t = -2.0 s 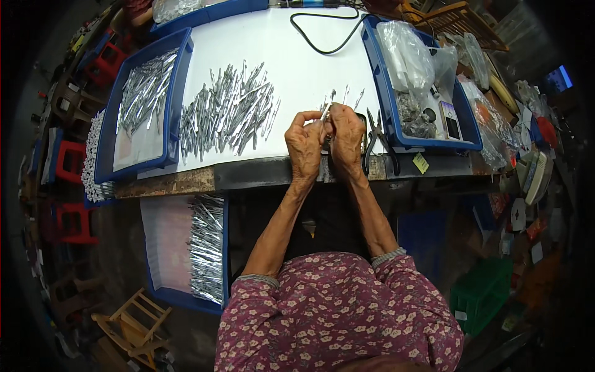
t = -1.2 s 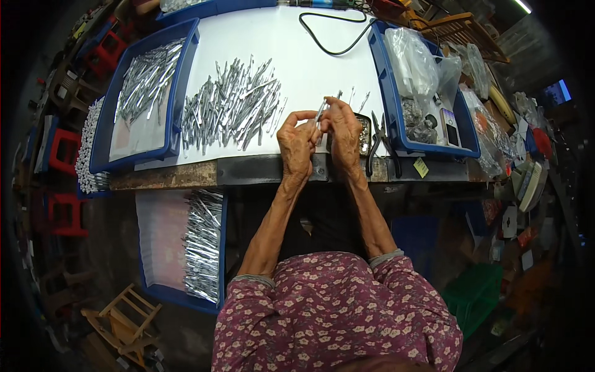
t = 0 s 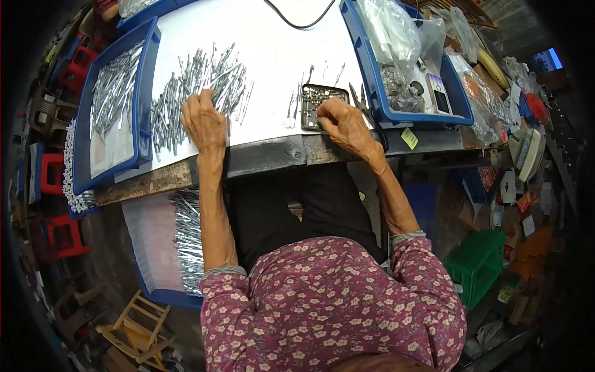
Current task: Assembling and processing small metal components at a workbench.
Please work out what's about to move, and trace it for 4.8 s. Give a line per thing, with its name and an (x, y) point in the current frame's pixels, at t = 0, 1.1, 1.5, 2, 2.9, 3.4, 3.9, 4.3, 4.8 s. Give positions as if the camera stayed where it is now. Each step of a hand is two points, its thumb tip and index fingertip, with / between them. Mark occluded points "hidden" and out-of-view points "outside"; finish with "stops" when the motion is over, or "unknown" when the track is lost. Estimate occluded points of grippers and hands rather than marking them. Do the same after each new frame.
slim silver metal strip: hidden (289, 96) (283, 94) (293, 97) (305, 104) stops
left hand: (206, 105)/(211, 94) (277, 102)/(278, 91) (272, 102)/(271, 91) (290, 110)/(293, 105) (304, 108)/(305, 109) stops
right hand: (325, 117)/(324, 115) (319, 106)/(326, 105) (320, 103)/(320, 101) (315, 104)/(310, 105) (312, 103)/(312, 95) (311, 102)/(314, 98) stops

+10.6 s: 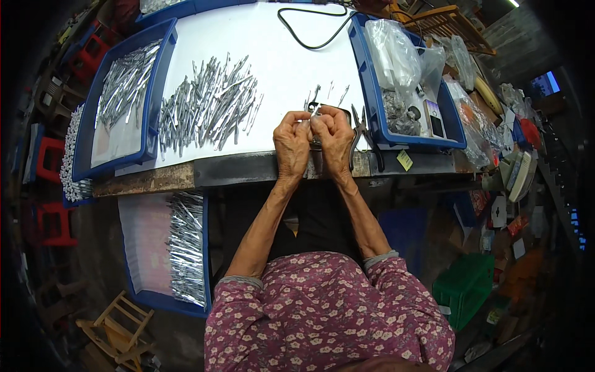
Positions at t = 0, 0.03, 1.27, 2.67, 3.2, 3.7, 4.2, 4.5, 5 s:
slim silver metal strip: hidden hidden hidden hidden hidden (282, 99) (282, 106) (282, 108) (274, 110)
left hand: (308, 120)/(312, 119) (309, 120)/(312, 119) (306, 124)/(313, 123) (226, 118)/(230, 108) (294, 126)/(294, 116) (280, 126)/(280, 113) (273, 123)/(274, 111) (272, 126)/(274, 112) (265, 122)/(268, 101)

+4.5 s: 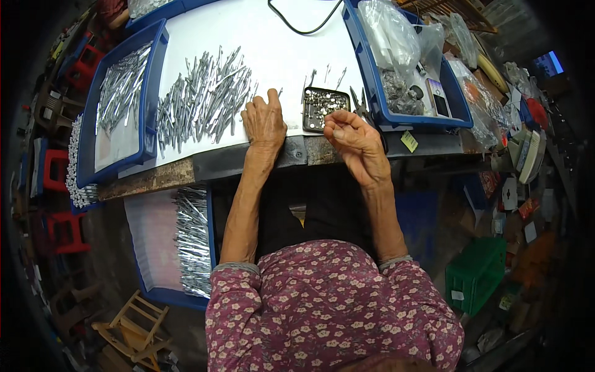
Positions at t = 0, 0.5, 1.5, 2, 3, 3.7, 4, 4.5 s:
left hand: (270, 115)/(270, 101) (261, 111)/(262, 90) (259, 118)/(264, 98) (261, 115)/(265, 97) (261, 114)/(266, 98) (269, 110)/(268, 100) (272, 109)/(271, 104) (272, 110)/(271, 105)
right hand: (339, 131)/(335, 114) (334, 129)/(331, 116) (335, 134)/(333, 111) (334, 127)/(332, 115) (339, 131)/(325, 129) (327, 124)/(328, 124) (322, 116)/(324, 115) (320, 115)/(324, 113)

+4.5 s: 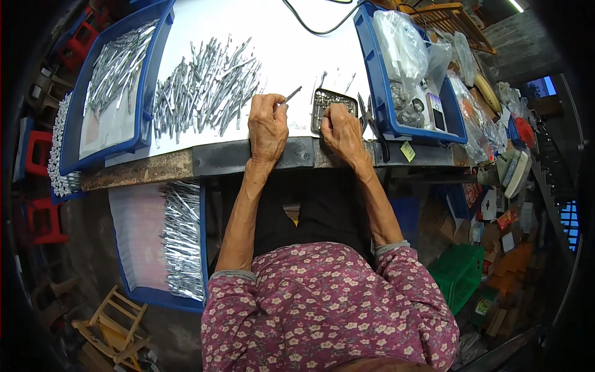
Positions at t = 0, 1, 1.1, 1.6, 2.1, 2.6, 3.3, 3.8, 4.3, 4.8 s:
slim silver metal strip: (288, 98) (318, 114) (319, 112) (322, 115) (323, 115) (326, 110) (324, 111) (323, 111) (320, 112) (314, 115)
left hand: (282, 107)/(281, 101) (321, 120)/(321, 114) (321, 120)/(320, 114) (321, 122)/(320, 115) (322, 123)/(321, 116) (321, 119)/(321, 115) (320, 117)/(319, 117) (316, 117)/(317, 117) (313, 122)/(314, 119) (308, 122)/(310, 116)
right hand: (327, 117)/(331, 116) (340, 112)/(335, 111) (339, 111)/(334, 110) (334, 114)/(333, 108) (332, 115)/(331, 110) (331, 115)/(332, 111) (329, 114)/(334, 107) (329, 112)/(334, 103) (330, 107)/(328, 103) (323, 125)/(328, 125)

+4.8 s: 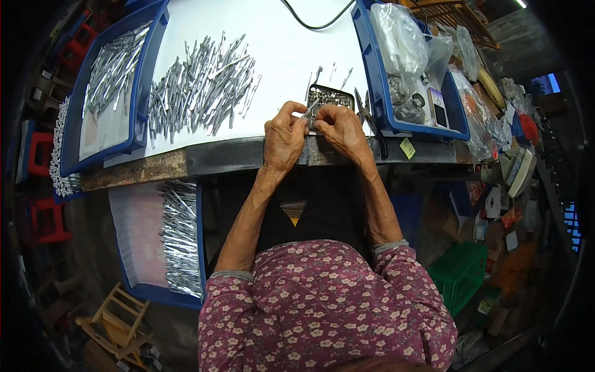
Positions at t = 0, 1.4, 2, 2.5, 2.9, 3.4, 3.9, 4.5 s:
slim silver metal strip: (309, 112) (315, 104) (313, 108) (314, 102) stops
left hand: (303, 119)/(305, 113) (310, 114)/(311, 108) (309, 114)/(311, 108) (309, 112)/(312, 108) (308, 107)/(311, 103) stops
right hand: (319, 122)/(324, 121) (321, 110)/(320, 107) (317, 111)/(321, 102) (319, 107)/(327, 95) (317, 104)/(321, 94) (325, 94)/(319, 92) (317, 99)/(326, 85) (321, 92)/(321, 82)

